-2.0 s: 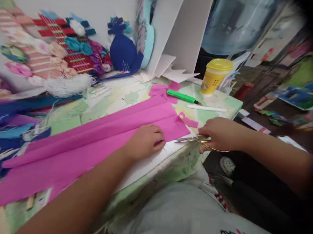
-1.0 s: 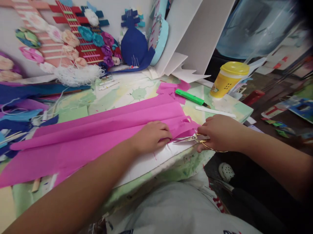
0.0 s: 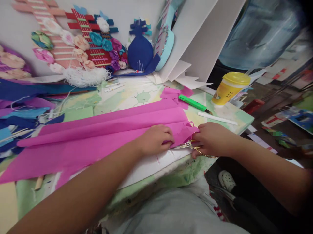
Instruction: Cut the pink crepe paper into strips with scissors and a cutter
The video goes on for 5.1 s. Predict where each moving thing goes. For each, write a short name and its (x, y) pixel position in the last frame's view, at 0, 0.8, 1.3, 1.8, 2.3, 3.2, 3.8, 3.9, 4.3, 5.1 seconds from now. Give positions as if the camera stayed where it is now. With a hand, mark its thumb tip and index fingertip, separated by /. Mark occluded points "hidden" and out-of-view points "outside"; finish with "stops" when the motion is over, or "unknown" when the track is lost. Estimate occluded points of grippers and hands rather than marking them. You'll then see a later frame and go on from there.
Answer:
gold-handled scissors: (190, 145) (193, 144) (203, 146) (207, 148) (196, 145) (203, 143) (215, 144) (216, 145) (222, 158) (213, 152)
large pink crepe paper sheet: (109, 133) (108, 133) (113, 134) (108, 136) (105, 136) (102, 137) (102, 138) (103, 137) (103, 137) (107, 135)
left hand: (171, 143)/(175, 145) (171, 144)/(175, 144) (171, 149)/(168, 144) (171, 144)/(169, 145) (168, 142)/(166, 147) (166, 141)/(166, 146) (166, 141)/(165, 146) (166, 140)/(165, 146) (166, 142)/(167, 146) (171, 140)/(171, 140)
right hand: (192, 155)/(200, 145) (196, 154)/(202, 144) (205, 157)/(214, 148) (206, 158)/(216, 152) (196, 158)/(206, 148) (203, 155)/(212, 145) (214, 154)/(224, 147) (215, 155)/(227, 149) (215, 164)/(227, 170) (213, 160)/(224, 160)

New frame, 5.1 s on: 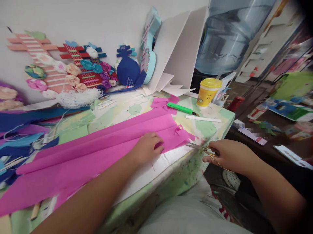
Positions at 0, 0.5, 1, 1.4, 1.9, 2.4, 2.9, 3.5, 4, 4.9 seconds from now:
gold-handled scissors: (203, 150) (192, 148) (192, 148) (184, 151) (180, 150) (177, 150) (178, 149) (178, 148) (175, 151) (174, 152)
right hand: (204, 157)/(214, 155) (192, 156)/(199, 149) (193, 158)/(201, 148) (186, 161)/(193, 151) (181, 161)/(190, 152) (179, 160)/(188, 151) (180, 159)/(190, 152) (180, 158)/(189, 150) (177, 161)/(185, 152) (176, 161)/(184, 152)

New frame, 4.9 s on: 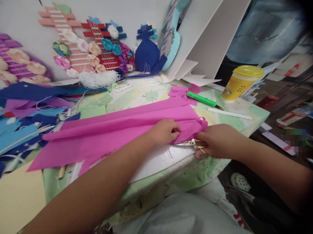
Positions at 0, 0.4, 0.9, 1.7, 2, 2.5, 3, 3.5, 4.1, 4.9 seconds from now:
gold-handled scissors: (194, 143) (193, 145) (189, 144) (188, 144) (203, 149) (242, 121) (163, 133) (167, 138) (205, 140) (208, 136)
large pink crepe paper sheet: (120, 128) (122, 128) (122, 127) (129, 125) (129, 127) (152, 125) (142, 122) (140, 121) (138, 131) (130, 136)
left hand: (178, 133)/(180, 133) (178, 133)/(181, 133) (178, 133)/(181, 134) (177, 133)/(181, 134) (179, 128)/(182, 130) (135, 96)/(135, 101) (145, 139)/(142, 126) (163, 154)/(163, 138) (161, 168)/(163, 163) (183, 169)/(186, 164)
right hand: (196, 153)/(205, 145) (195, 157)/(204, 148) (192, 155)/(202, 147) (190, 153)/(200, 147) (202, 162)/(214, 154) (229, 128)/(225, 138) (168, 135)/(169, 136) (172, 140)/(176, 143) (208, 146)/(219, 148) (209, 140)/(225, 144)

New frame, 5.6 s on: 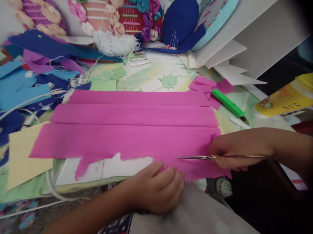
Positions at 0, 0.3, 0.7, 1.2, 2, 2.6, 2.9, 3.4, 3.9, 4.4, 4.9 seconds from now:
gold-handled scissors: (209, 157) (205, 160) (202, 163) (191, 161) (191, 162) (188, 165) (186, 166) (182, 168) (182, 168) (192, 171) (184, 172)
large pink crepe paper sheet: (134, 127) (130, 127) (129, 129) (128, 128) (134, 127) (132, 129) (131, 128) (131, 128) (131, 129) (129, 131) (127, 130)
left hand: (179, 188)/(182, 179) (176, 192)/(181, 183) (174, 190)/(179, 181) (174, 192)/(178, 183) (172, 190)/(176, 185) (173, 191)/(174, 186) (173, 193)/(176, 188) (173, 192)/(174, 190) (172, 197)/(172, 195) (172, 199)/(173, 196) (171, 201)/(172, 198)
right hand: (213, 169)/(229, 172) (207, 170)/(226, 172) (206, 172)/(223, 176) (192, 172)/(214, 174) (191, 176)/(208, 171) (188, 179)/(207, 174) (186, 182)/(203, 176) (180, 185)/(198, 176) (181, 184)/(197, 178) (197, 187)/(206, 179) (180, 185)/(199, 183)

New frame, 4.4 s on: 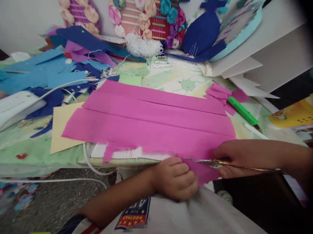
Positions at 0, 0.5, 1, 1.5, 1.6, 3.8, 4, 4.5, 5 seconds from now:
gold-handled scissors: (215, 162) (208, 161) (210, 161) (209, 161) (209, 161) hidden (287, 69) (203, 51) (192, 102)
large pink crepe paper sheet: (155, 121) (153, 120) (150, 119) (149, 119) (149, 119) (163, 123) (155, 126) (165, 124) (164, 130)
ragged pink crepe paper strip: hidden (202, 174) (202, 174) (201, 175) (200, 174) hidden (257, 90) (185, 77) (181, 81)
left hand: (195, 184)/(196, 182) (195, 186)/(195, 184) (193, 187)/(192, 186) (191, 188)/(191, 186) (190, 188)/(192, 186) (166, 155)/(165, 144) (150, 155)/(148, 142) (159, 151)/(157, 144) (160, 157)/(158, 141)
right hand: (222, 174)/(228, 171) (208, 169)/(222, 173) (215, 174)/(228, 174) (213, 175)/(229, 174) (211, 175)/(227, 173) unknown

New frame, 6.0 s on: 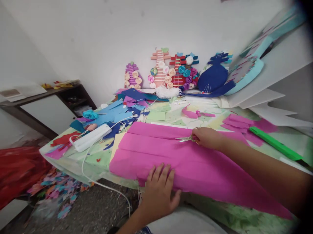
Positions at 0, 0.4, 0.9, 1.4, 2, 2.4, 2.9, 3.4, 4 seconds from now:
gold-handled scissors: (191, 138) (198, 125) (189, 141) (199, 106) (185, 137) (184, 129) (187, 128) (187, 128) (199, 133)
large pink crepe paper sheet: (181, 157) (184, 154) (184, 155) (194, 144) (198, 159) (197, 157) (198, 157) (200, 156) (218, 158)
left hand: (178, 190)/(175, 172) (178, 190)/(176, 174) (178, 191)/(176, 176) (185, 195)/(185, 182) (195, 200)/(186, 169) (203, 217)/(191, 176) (143, 159)/(139, 154) (149, 162)/(145, 154) (165, 172)/(161, 158)
right hand: (197, 140)/(197, 140) (199, 132)/(200, 132) (195, 141)/(195, 142) (201, 110)/(204, 110) (182, 141)/(189, 141) (180, 133)/(187, 132) (184, 133)/(189, 131) (183, 134)/(190, 131) (196, 140)/(202, 136)

